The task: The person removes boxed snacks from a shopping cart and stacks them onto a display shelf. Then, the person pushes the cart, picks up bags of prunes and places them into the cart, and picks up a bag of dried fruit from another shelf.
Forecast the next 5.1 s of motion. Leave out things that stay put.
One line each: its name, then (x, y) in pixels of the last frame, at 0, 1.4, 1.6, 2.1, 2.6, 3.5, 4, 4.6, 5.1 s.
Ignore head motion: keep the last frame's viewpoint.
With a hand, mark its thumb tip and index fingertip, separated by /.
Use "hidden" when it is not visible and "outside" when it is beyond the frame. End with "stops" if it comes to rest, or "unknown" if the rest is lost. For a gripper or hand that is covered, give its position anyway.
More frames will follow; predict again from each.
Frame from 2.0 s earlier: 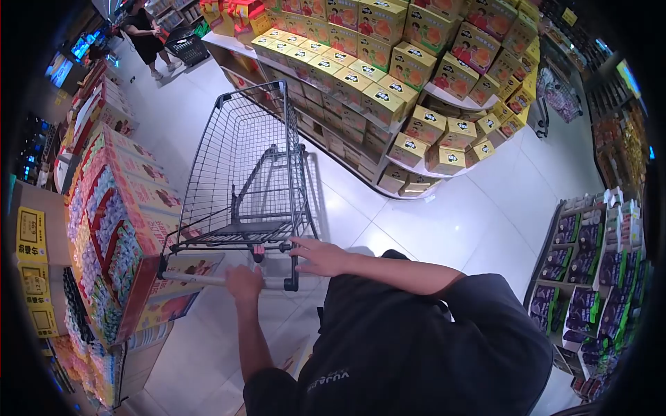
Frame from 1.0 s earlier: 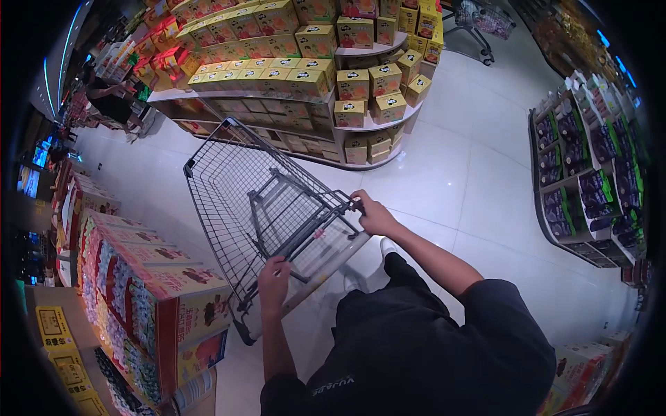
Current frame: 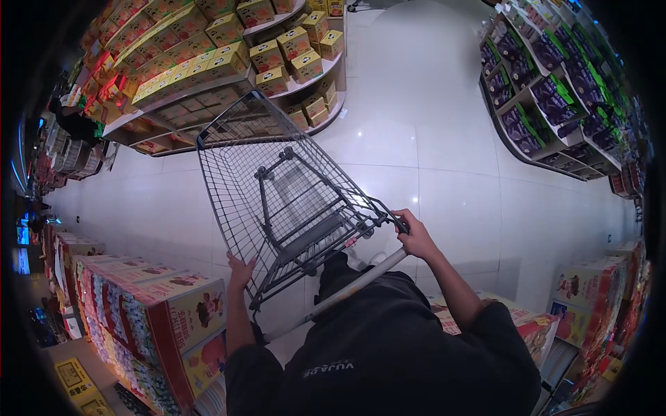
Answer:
metal shopping cart: (289, 200) (466, 136) (488, 138) (534, 171) (574, 190) (597, 180) (605, 182) (615, 183) (605, 183)
left hand: (255, 258)/(226, 254) (392, 149)/(380, 117) (424, 138)/(416, 108) (490, 149)/(489, 124) (546, 149)/(546, 143) (580, 156)/(575, 156) (593, 161)/(588, 160) (610, 167)/(607, 167) unknown
right hand: (403, 236)/(393, 216) (502, 242)/(505, 240) (511, 243)/(514, 243) (523, 266)/(526, 268) (554, 258)/(554, 261) (589, 236)/(589, 237) (601, 229)/(600, 231) (609, 228)/(609, 229) (612, 220)/(611, 222)

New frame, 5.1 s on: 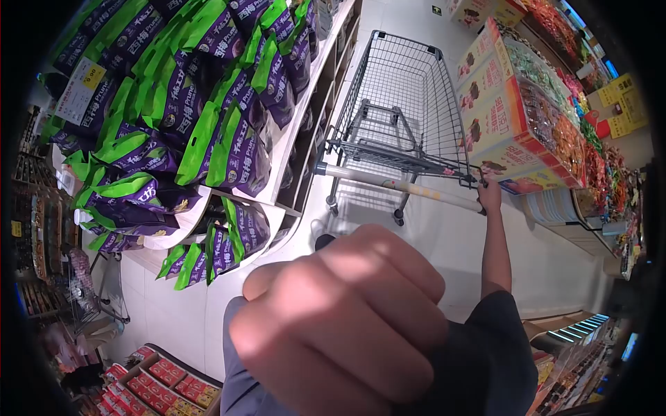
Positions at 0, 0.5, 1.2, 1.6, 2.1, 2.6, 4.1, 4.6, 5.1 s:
metal shopping cart: (401, 116) (385, 107) (386, 97) (399, 103) (418, 110) (414, 109) (394, 105) (392, 103) (408, 93)
purple and green prune bag: (239, 156) (239, 156) (252, 137) (322, 65) (368, 100) (358, 123) (358, 111) (358, 111) hidden
purple and green prune bag: (274, 88) (274, 88) (274, 88) (274, 88) (274, 88) (274, 88) (275, 92) (262, 81) (346, 79)
left hand: outside/(356, 383) (216, 106)/(225, 136) (239, 126)/(228, 134) (316, 44)/(304, 49) (367, 84)/(358, 86) (354, 115)/(351, 115) (304, 56)/(297, 53) (264, 50)/(252, 52) (369, 20)/(352, 16)
right hand: (481, 187)/(482, 183) (472, 174)/(473, 171) (412, 149)/(414, 141) (418, 155)/(419, 149) (425, 164)/(428, 160) (425, 166)/(428, 165) (422, 162)/(425, 162) (421, 156)/(426, 150) (394, 129)/(385, 89)

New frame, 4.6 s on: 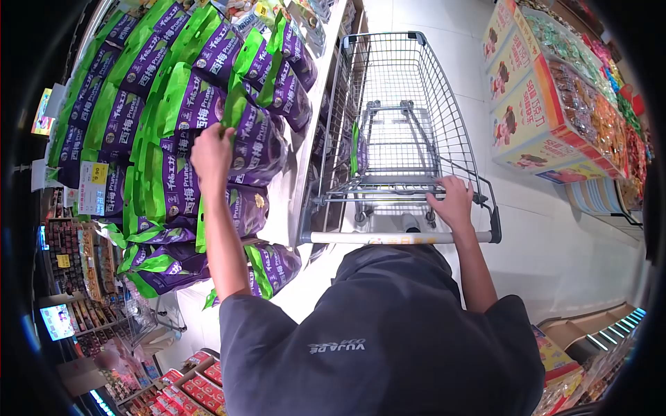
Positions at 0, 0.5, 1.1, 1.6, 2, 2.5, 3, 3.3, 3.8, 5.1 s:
purple and green prune bag: (253, 138) (324, 137) (387, 131) (382, 133) (382, 134) (380, 134) (378, 134) (378, 135) (378, 135) (359, 136)
left hand: (230, 128)/(221, 131) (282, 114)/(265, 112) (375, 170)/(376, 165) (381, 180)/(373, 167) (380, 180)/(373, 169) (378, 180)/(374, 172) (377, 178)/(372, 170) (376, 179)/(371, 170) (375, 179)/(371, 170) (341, 167)/(342, 146)
right hand: (431, 195)/(438, 186) (373, 203)/(365, 144) (412, 175)/(414, 157) (406, 178)/(407, 157) (406, 179)/(407, 158) (405, 180)/(406, 159) (407, 174)/(408, 153) (405, 172)/(407, 154) (405, 172)/(406, 155) (383, 210)/(392, 166)

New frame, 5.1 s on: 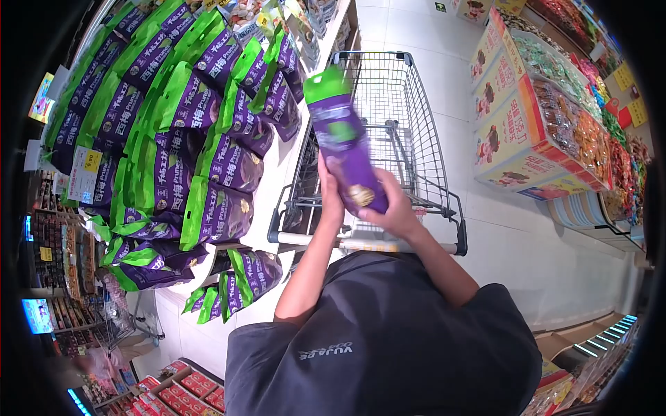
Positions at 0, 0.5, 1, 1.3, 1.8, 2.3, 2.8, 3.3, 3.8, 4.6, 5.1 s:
metal shopping cart: (373, 151) (373, 151) (373, 151) (373, 151) (373, 151) (373, 151) (387, 150) (390, 146) (391, 140) (396, 120) (383, 94)
purple and green prune bag: (342, 142) (332, 166) (338, 169) (340, 170) (376, 157) (373, 165) (346, 139) (348, 171) (363, 117) stops
left hand: (324, 170)/(326, 152) (321, 190)/(328, 172) (347, 189)/(355, 174) (351, 183)/(367, 176) (378, 191)/(355, 178) (345, 135)/(350, 137) (347, 123)/(342, 126) (349, 157)/(345, 158) (357, 149)/(347, 146) (321, 166)/(305, 161) (317, 125)/(301, 121)
right hand: (362, 211)/(372, 170) (341, 216)/(342, 177) (384, 193)/(385, 186) (388, 191)/(388, 187) (429, 225)/(418, 176) (463, 175)/(445, 159) (412, 236)/(415, 235) (420, 240)/(431, 245) (428, 232)/(437, 235) (440, 197)/(447, 201) (426, 159)/(438, 164)

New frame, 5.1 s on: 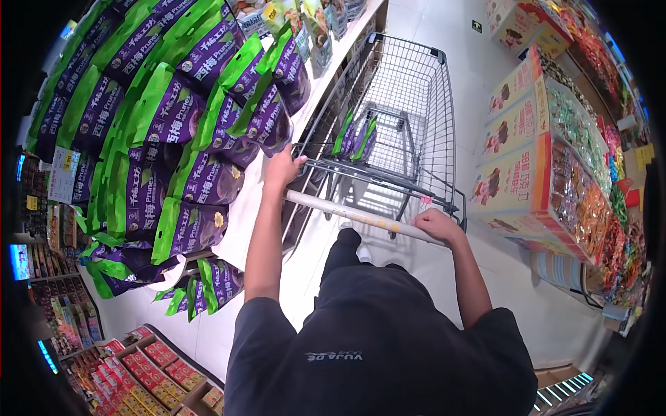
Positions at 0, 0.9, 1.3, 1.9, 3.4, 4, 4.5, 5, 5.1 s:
metal shopping cart: (387, 135) (373, 107) (374, 105) (377, 111) stops
purple and green prune bag: (265, 118) (264, 117) (234, 104) (376, 113) (368, 98) stops
left hand: (305, 157)/(290, 146) (271, 134)/(261, 132) (236, 130)/(224, 125) (342, 107)/(357, 108) (338, 115)/(346, 115) (332, 114)/(336, 114) stops
right hand: (413, 224)/(424, 231) (373, 191)/(381, 196) (378, 178)/(380, 180) (396, 152)/(394, 141) (381, 152)/(383, 135) stops

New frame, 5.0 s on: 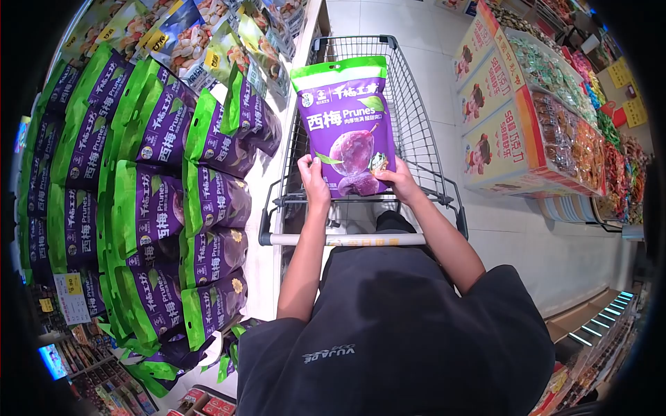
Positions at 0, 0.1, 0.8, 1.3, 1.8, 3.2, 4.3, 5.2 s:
purple and green prune bag: (347, 126) (346, 126) (346, 126) (346, 128) (347, 128) (347, 127) (346, 128) (338, 143)
left hand: (315, 159)/(317, 157) (315, 159)/(317, 156) (317, 159)/(315, 156) (316, 158)/(314, 156) (317, 157)/(316, 156) (323, 157)/(315, 157) (320, 161)/(315, 156) (341, 156)/(353, 143)
right hand: (377, 173)/(373, 159) (377, 173)/(373, 158) (377, 172)/(374, 159) (377, 172)/(374, 158) (378, 173)/(373, 157) (379, 173)/(374, 157) (379, 174)/(374, 158) (410, 186)/(404, 170)

